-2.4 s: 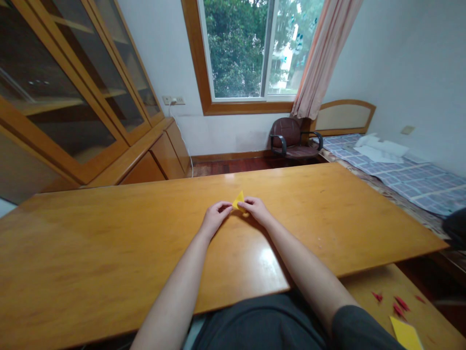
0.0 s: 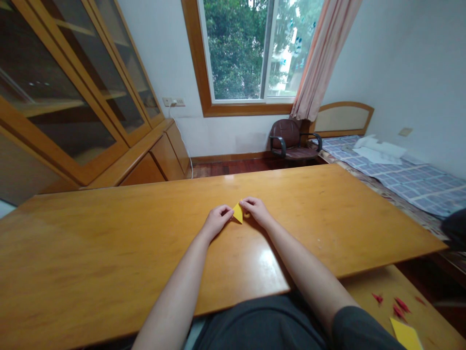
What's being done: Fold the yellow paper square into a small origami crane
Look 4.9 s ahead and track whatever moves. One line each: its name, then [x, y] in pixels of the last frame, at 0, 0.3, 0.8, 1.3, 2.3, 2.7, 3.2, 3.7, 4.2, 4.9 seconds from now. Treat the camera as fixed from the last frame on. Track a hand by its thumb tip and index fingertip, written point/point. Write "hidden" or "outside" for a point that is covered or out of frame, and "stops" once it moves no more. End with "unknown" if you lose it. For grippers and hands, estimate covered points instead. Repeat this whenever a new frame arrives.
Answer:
folded yellow paper: [238, 214] [236, 213] [231, 212] [231, 209] [234, 204] [234, 203] [235, 203] [236, 210] stops
left hand: [233, 212]/[233, 216] [231, 210]/[231, 214] [229, 206]/[228, 209] [229, 206]/[228, 207] [231, 208]/[229, 213] [228, 205]/[226, 210] [224, 202]/[226, 207] [231, 208]/[229, 213] stops
right hand: [240, 202]/[242, 209] [241, 202]/[242, 206] [233, 214]/[235, 216] [235, 210]/[236, 213] [239, 205]/[240, 211] stops

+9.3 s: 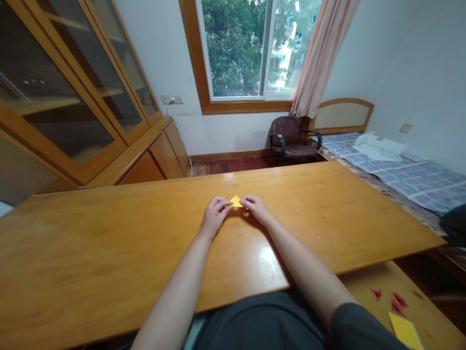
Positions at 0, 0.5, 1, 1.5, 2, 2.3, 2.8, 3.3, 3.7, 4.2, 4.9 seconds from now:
right hand: [240, 202]/[241, 206] [240, 200]/[239, 203] [240, 201]/[242, 208] [239, 203]/[241, 208] [235, 209]/[237, 213] stops

